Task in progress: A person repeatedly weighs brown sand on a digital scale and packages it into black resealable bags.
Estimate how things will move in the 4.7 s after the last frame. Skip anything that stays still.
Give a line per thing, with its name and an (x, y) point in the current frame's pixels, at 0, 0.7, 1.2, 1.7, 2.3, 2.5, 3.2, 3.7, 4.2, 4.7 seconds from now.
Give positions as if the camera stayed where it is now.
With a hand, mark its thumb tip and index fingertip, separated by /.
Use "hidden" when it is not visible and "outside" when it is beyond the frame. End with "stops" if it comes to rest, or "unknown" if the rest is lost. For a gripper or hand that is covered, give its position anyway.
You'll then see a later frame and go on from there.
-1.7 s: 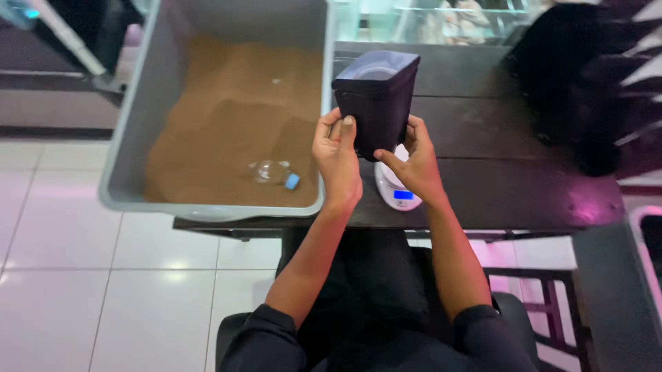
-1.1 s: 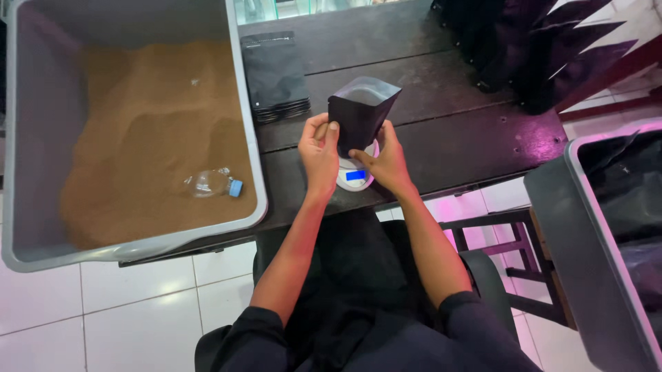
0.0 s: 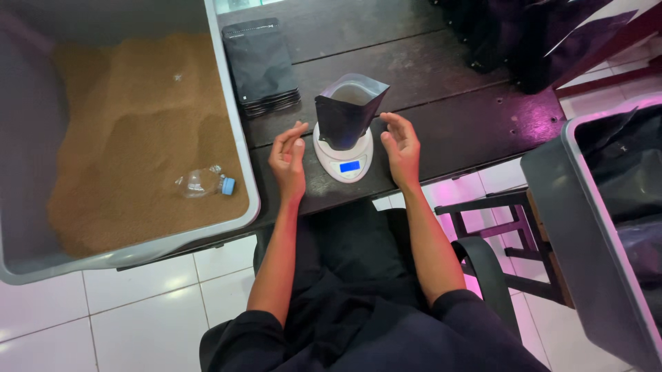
black resealable pouch: (348, 114) (343, 101) (257, 82) (202, 118) (194, 127) (198, 126) (230, 90) (343, 96) (350, 115) (347, 117)
left hand: (302, 140)/(301, 129) (316, 112)/(314, 110) (238, 115)/(234, 108) (216, 139)/(199, 136) (214, 141)/(205, 146) (219, 140)/(208, 143) (222, 124)/(197, 112) (314, 114)/(309, 98) (323, 129)/(304, 102) (285, 138)/(280, 123)
right hand: (381, 131)/(388, 113) (366, 114)/(367, 115) (294, 134)/(316, 72) (245, 138)/(209, 91) (237, 139)/(184, 98) (241, 139)/(190, 97) (276, 137)/(284, 88) (336, 143)/(354, 106) (360, 137)/(370, 102) (378, 129)/(380, 111)

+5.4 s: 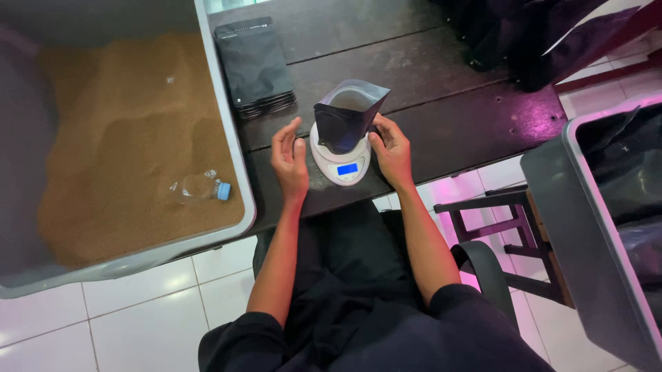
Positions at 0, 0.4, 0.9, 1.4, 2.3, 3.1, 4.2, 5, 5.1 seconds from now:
black resealable pouch: (346, 118) (345, 114) (312, 83) (230, 110) (211, 119) (267, 100) (349, 112) stops
left hand: (301, 137)/(294, 124) (322, 133)/(315, 122) (299, 115)/(298, 116) (237, 138)/(206, 128) (233, 139)/(213, 134) (257, 130)/(223, 109) (300, 143)/(288, 110) (305, 135)/(301, 126) (312, 135)/(308, 126)
right hand: (367, 132)/(370, 119) (363, 128)/(363, 122) (336, 145)/(368, 92) (278, 139)/(274, 77) (266, 128)/(220, 82) (299, 143)/(309, 94) (388, 124)/(384, 101) (373, 123)/(371, 112) (369, 124)/(368, 113)

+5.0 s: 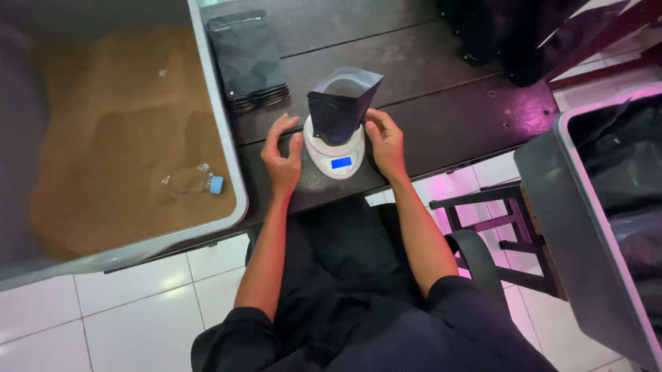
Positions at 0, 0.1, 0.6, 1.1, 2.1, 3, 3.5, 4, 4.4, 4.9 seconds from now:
black resealable pouch: (341, 106) (340, 108) (401, 118) (413, 134) (415, 142) stops
left hand: (299, 132)/(295, 123) (306, 132)/(302, 123) (369, 117)/(369, 115) (394, 156)/(396, 101) (413, 141)/(410, 133) (416, 138)/(420, 126) (412, 134)/(410, 128) (406, 131)/(404, 127) (405, 130)/(403, 128) (400, 128)/(396, 130)
right hand: (368, 120)/(365, 109) (363, 121)/(362, 111) (413, 135)/(414, 135) (395, 160)/(427, 116) (414, 139)/(420, 136) (417, 138)/(423, 137) (426, 139)/(431, 143) (437, 138)/(441, 141) (437, 139)/(442, 144) (450, 141)/(450, 149)

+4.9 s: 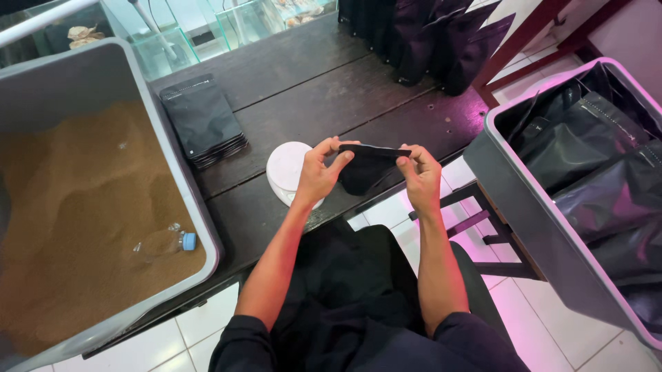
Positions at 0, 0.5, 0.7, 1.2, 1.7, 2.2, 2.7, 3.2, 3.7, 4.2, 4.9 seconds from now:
black resealable pouch: (369, 166) (370, 167) (370, 167) (371, 166) (371, 168) (415, 87) (430, 73) (434, 70) (442, 66) stops
left hand: (352, 153)/(349, 155) (370, 157)/(369, 151) (371, 158)/(371, 149) (374, 159)/(373, 151) (373, 188)/(359, 165) (409, 107)/(401, 89) (419, 98)/(407, 81) (426, 95)/(414, 78) (430, 94)/(418, 76) (413, 116)/(415, 95) (385, 134)/(386, 112)
right hand: (400, 155)/(403, 162) (371, 158)/(377, 156) (373, 157)/(378, 154) (377, 157)/(381, 156) (366, 193)/(373, 168) (402, 120)/(425, 99) (415, 104)/(439, 81) (420, 107)/(440, 88) (426, 109)/(442, 93) (416, 114)/(419, 107) (386, 123)/(387, 118)

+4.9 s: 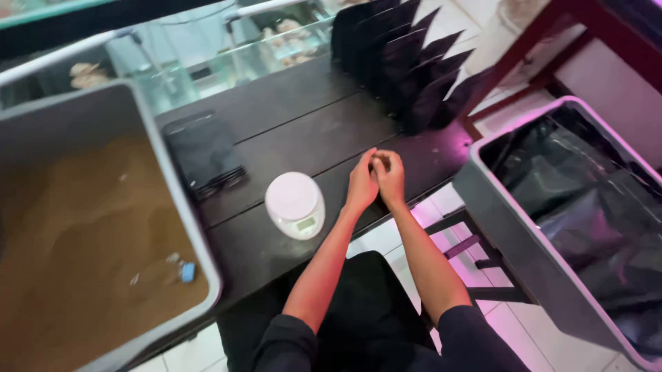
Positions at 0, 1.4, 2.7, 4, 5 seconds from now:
black resealable pouch: (202, 149) (203, 154) (228, 197) (232, 217) (240, 168)
left hand: (374, 169)/(376, 148) (250, 220)/(243, 208) (264, 205)/(251, 185) (277, 215)/(263, 197) (299, 201)/(285, 171)
right hand: (375, 159)/(376, 153) (235, 133)/(231, 133) (267, 231)/(254, 185) (298, 202)/(290, 199) (304, 202)/(292, 167)

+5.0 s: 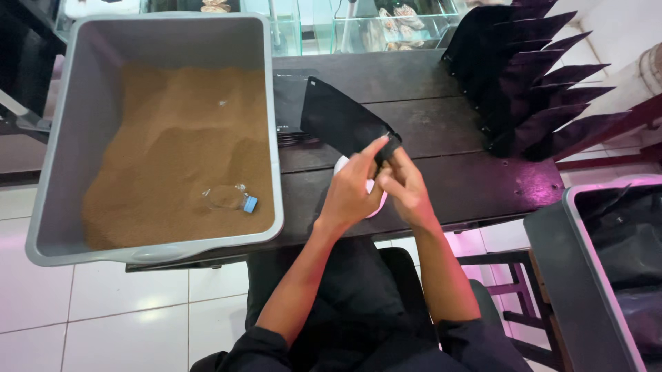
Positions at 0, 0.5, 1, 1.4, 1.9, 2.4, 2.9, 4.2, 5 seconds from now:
black resealable pouch: (346, 122) (363, 141) (382, 141) (385, 145) (380, 152) (376, 142) (378, 162) (364, 167) (110, 176)
left hand: (384, 172)/(385, 139) (316, 124)/(305, 108) (338, 131)/(331, 133) (333, 143)/(334, 143) (321, 138)/(329, 139) (318, 152)/(320, 143) (322, 139)/(321, 147) (382, 193)/(363, 128) (140, 168)/(56, 137)
right hand: (382, 177)/(382, 141) (398, 181)/(399, 140) (414, 172)/(418, 147) (420, 168)/(416, 159) (407, 186)/(407, 179) (399, 185)/(410, 170) (387, 198)/(394, 175) (392, 198)/(378, 164) (255, 209)/(257, 196)

